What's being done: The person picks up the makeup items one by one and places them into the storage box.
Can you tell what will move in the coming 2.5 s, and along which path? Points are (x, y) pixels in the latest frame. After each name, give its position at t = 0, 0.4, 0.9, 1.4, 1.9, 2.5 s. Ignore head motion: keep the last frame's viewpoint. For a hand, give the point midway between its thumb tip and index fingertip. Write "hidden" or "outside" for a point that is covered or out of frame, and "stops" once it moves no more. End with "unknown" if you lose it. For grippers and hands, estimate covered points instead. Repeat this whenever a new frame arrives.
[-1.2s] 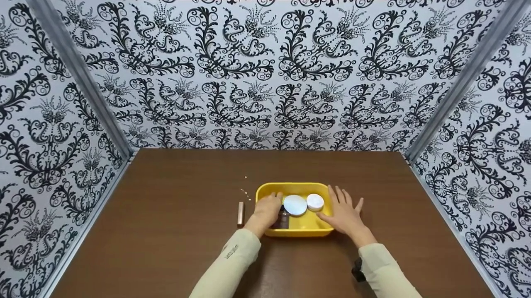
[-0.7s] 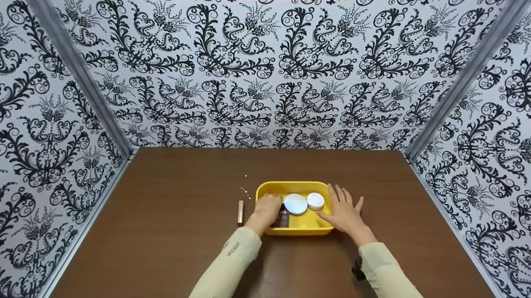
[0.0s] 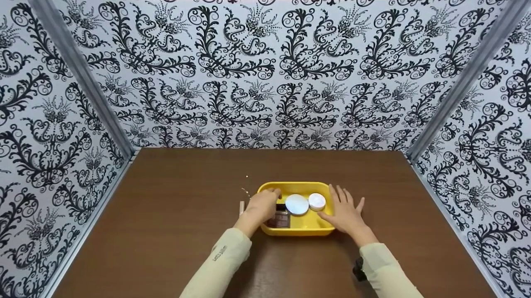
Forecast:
rose-gold lipstick: (241, 210) (242, 210) (243, 210) (244, 210) (244, 204) (262, 184)
left hand: (278, 203) (266, 193) (248, 200) (246, 209) (243, 206) (260, 188)

